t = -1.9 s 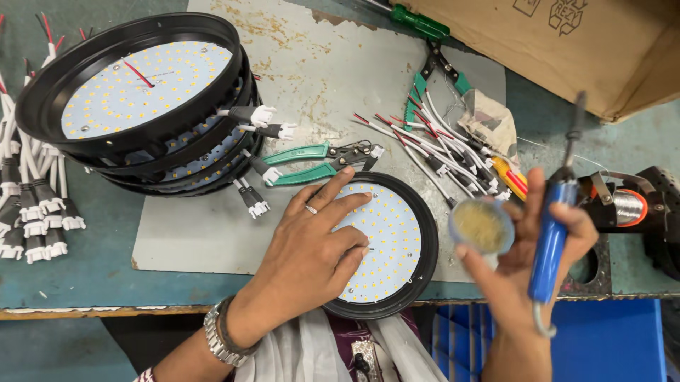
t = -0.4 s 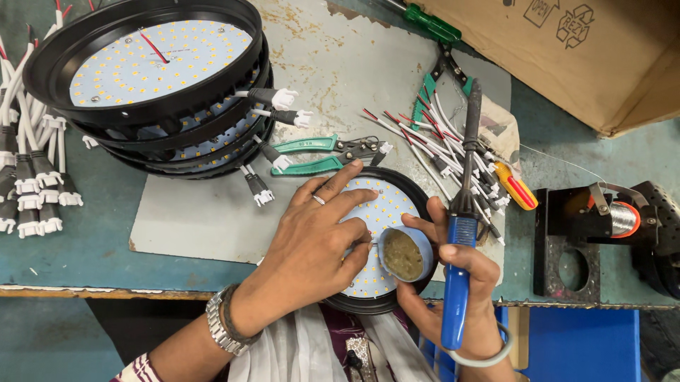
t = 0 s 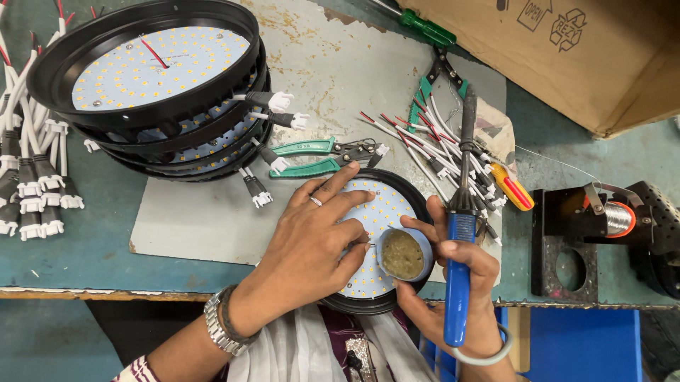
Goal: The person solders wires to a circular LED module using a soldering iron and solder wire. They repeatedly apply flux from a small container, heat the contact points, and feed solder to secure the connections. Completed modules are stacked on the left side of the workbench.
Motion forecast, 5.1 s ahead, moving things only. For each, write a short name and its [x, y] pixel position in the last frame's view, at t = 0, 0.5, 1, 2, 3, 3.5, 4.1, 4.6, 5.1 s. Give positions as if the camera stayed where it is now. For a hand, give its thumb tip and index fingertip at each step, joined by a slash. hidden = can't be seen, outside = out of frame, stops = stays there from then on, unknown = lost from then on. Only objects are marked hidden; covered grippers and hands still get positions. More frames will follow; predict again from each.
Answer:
blue soldering iron: [462, 218] [592, 218] [573, 224] [589, 337] [548, 295] [550, 293] [551, 292] [574, 298] [603, 278]
small blue flux container: [405, 255] [501, 226] [486, 232] stops
round LED module in black housing: [367, 238] [368, 239] [359, 238] [358, 222] [358, 228] [363, 230] [362, 229] [367, 225] [371, 220]
left hand: [363, 248]/[355, 243] [359, 242]/[352, 243] [347, 243]/[340, 242] [349, 225]/[338, 229] [350, 230]/[341, 231] [354, 232]/[345, 233] [353, 230]/[346, 231] [355, 230]/[342, 234] [358, 222]/[348, 227]
right hand: [395, 282]/[445, 250] [482, 246]/[563, 232] [470, 250]/[550, 236] [619, 361]/[606, 339] [544, 276]/[545, 283] [542, 272]/[543, 279] [544, 272]/[545, 280] [564, 274]/[565, 287] [644, 284]/[624, 280]

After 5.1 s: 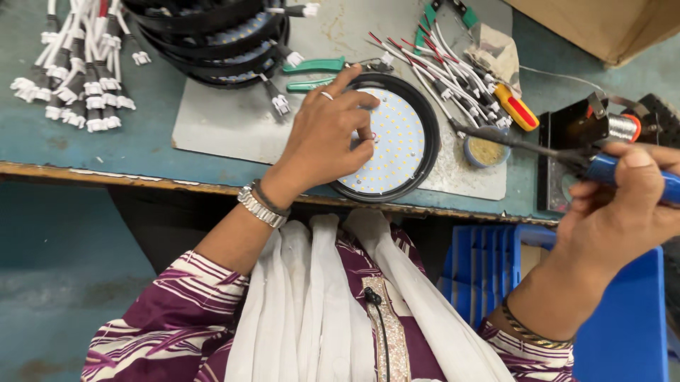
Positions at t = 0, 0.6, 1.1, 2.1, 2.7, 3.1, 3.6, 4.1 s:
blue soldering iron: [597, 167] [516, 154] [514, 155] [520, 157] [532, 156] [522, 154] [527, 152] [534, 150]
left hand: [365, 140]/[355, 145] [370, 145]/[361, 149] [374, 146]/[367, 147] stops
right hand: [635, 162]/[618, 166] [526, 135]/[518, 140] [519, 138]/[517, 141] [513, 142]/[513, 147] [527, 139]/[524, 147] [517, 136]/[515, 142] [522, 136]/[518, 142] [525, 135]/[523, 143]

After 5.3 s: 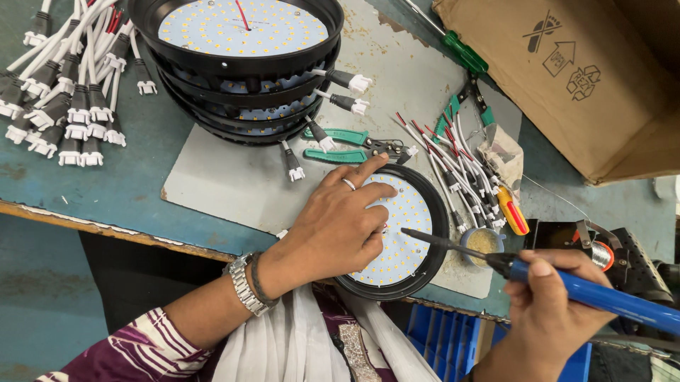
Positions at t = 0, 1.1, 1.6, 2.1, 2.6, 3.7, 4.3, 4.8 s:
blue soldering iron: [535, 276] hidden [563, 287] [521, 304] [443, 267] [444, 223] [446, 211] [445, 210]
round LED module in black housing: [382, 231] outside hidden hidden hidden hidden hidden hidden
round LED module in black housing: hidden [367, 247] [367, 247] [359, 251] [357, 252] [375, 240] [374, 235] [372, 234]
left hand: [376, 232]/[369, 228] outside unknown

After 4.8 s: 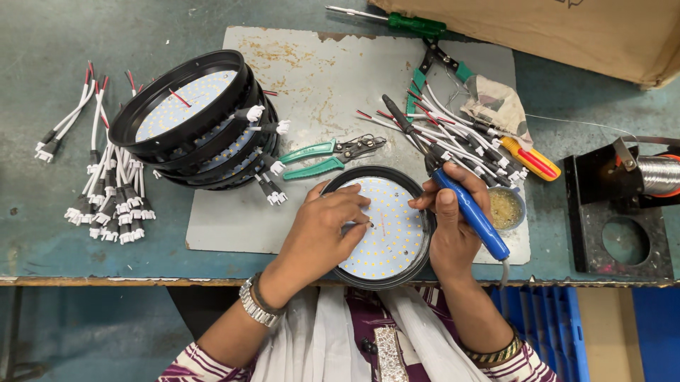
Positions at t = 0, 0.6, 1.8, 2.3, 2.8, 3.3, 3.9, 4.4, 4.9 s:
blue soldering iron: [444, 180] [448, 179] [541, 210] [562, 227] [571, 225] [566, 224] [562, 215] [555, 203] [583, 210]
round LED module in black housing: [375, 227] [376, 227] [377, 225] [379, 220] [377, 221] [376, 221] [389, 224] [389, 232] [392, 237]
left hand: [362, 226]/[363, 224] [369, 241]/[378, 237] [380, 241]/[379, 238] [381, 238]/[372, 233] [377, 231]/[368, 229] [368, 229]/[373, 218] [385, 229]/[381, 228] [387, 231]/[382, 225] [386, 242]/[391, 239]
right hand: [447, 194]/[449, 169] [454, 198]/[456, 171] [542, 251]/[561, 218] [563, 266]/[584, 231] [563, 266]/[585, 230] [548, 258]/[568, 225] [532, 237]/[545, 221] [476, 233]/[540, 204] [479, 241]/[548, 217]

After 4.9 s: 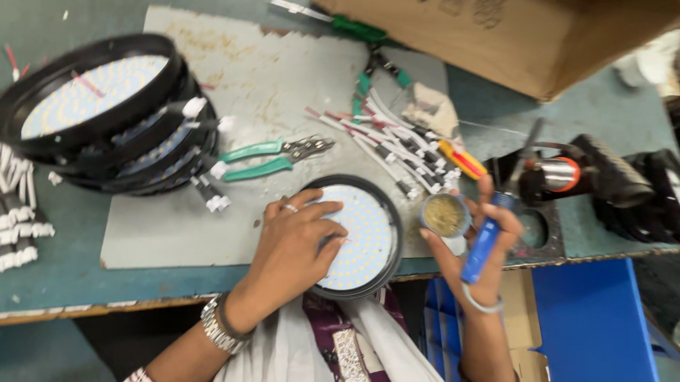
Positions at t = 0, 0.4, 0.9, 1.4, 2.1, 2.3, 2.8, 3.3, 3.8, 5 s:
blue soldering iron: [503, 204] [439, 206] [422, 203] [418, 206] [418, 206] [414, 208] [411, 207] [414, 207] [483, 212] [515, 280]
small blue flux container: [444, 215] [388, 235] [379, 233] [375, 236] [376, 236] [373, 238] [372, 237] [373, 238] [416, 231] [457, 232]
left hand: [337, 243]/[341, 238] [344, 238]/[345, 238] [348, 238]/[347, 235] [346, 237]/[344, 235] [348, 238]/[345, 237] [349, 239]/[344, 237] [351, 239]/[344, 236] [350, 238]/[344, 236] [344, 238]/[339, 243] [341, 238]/[340, 241]
right hand: [420, 236]/[477, 210] [382, 261]/[421, 225] [378, 257]/[403, 225] [375, 261]/[400, 229] [377, 260]/[401, 229] [375, 262]/[396, 232] [373, 261]/[392, 230] [373, 265]/[396, 231] [408, 259]/[463, 227] [515, 278]/[522, 260]

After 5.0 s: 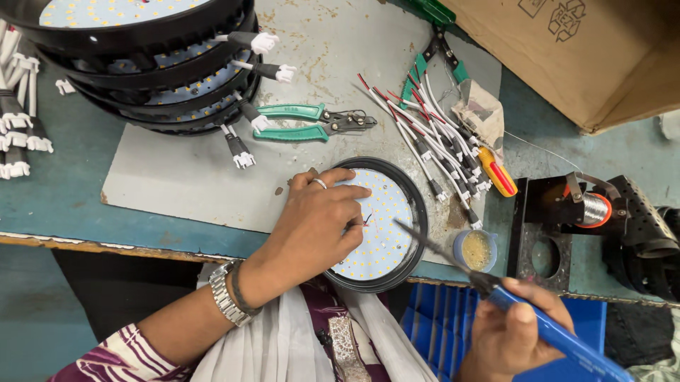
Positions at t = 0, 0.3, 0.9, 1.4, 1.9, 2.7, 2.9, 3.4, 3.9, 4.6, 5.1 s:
blue soldering iron: [521, 308] [489, 281] [487, 278] [494, 275] [499, 275] [497, 277] [498, 277] [532, 277] [543, 254] [434, 218] [421, 224]
left hand: [356, 226]/[353, 228] [361, 226]/[355, 228] [359, 226]/[354, 226] [359, 227]/[354, 228] [361, 227]/[353, 227] [359, 225]/[352, 227] [357, 224]/[351, 228] [359, 226]/[355, 225] [331, 288]/[326, 268] [361, 202]/[377, 203] [346, 228]/[354, 218]
right hand: [523, 306]/[531, 290] [493, 276]/[488, 270] [495, 269]/[494, 264] [500, 267]/[498, 264] [502, 265]/[499, 263] [497, 266]/[497, 262] [501, 264]/[502, 263] [552, 278]/[543, 271] [556, 288]/[561, 259] [401, 245]/[420, 230] [390, 257]/[409, 235]

